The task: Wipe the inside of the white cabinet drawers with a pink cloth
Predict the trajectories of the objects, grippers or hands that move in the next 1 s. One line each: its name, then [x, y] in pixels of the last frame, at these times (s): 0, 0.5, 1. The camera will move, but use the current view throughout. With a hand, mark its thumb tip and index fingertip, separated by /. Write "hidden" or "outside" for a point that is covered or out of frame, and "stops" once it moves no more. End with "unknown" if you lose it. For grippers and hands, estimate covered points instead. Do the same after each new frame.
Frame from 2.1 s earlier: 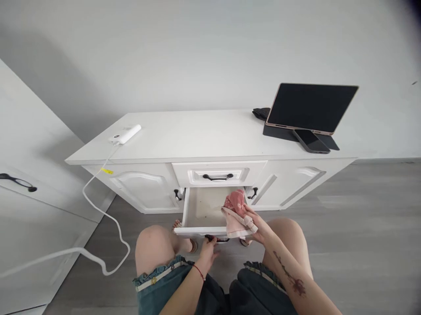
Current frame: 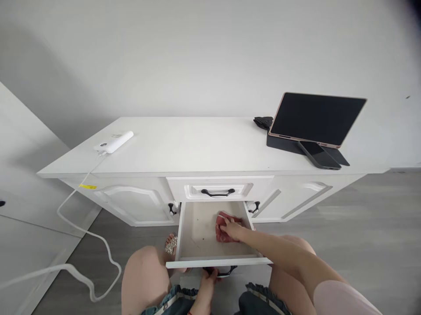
pink cloth: [226, 227] [218, 237] hidden
right hand: [233, 238]/[220, 231] [224, 244]/[215, 241] unknown

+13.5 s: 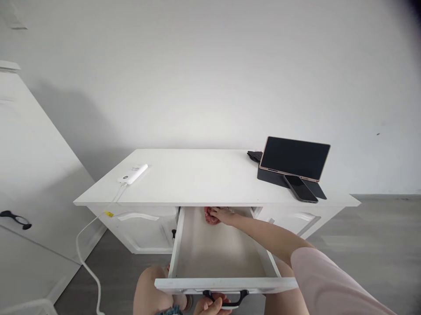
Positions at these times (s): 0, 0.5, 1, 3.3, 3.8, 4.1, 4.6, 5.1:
pink cloth: hidden hidden [229, 254] hidden [205, 289] [179, 282] [252, 284] [268, 291]

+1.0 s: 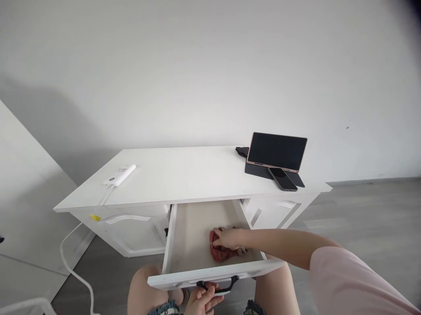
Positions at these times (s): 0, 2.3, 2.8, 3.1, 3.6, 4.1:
pink cloth: [220, 246] hidden [195, 277] [171, 277] [240, 269] [256, 274]
left hand: [212, 284]/[210, 290] [215, 284]/[215, 288] [211, 279]/[218, 288] [200, 266]/[210, 266] [211, 286]/[207, 284] [211, 285]/[210, 287]

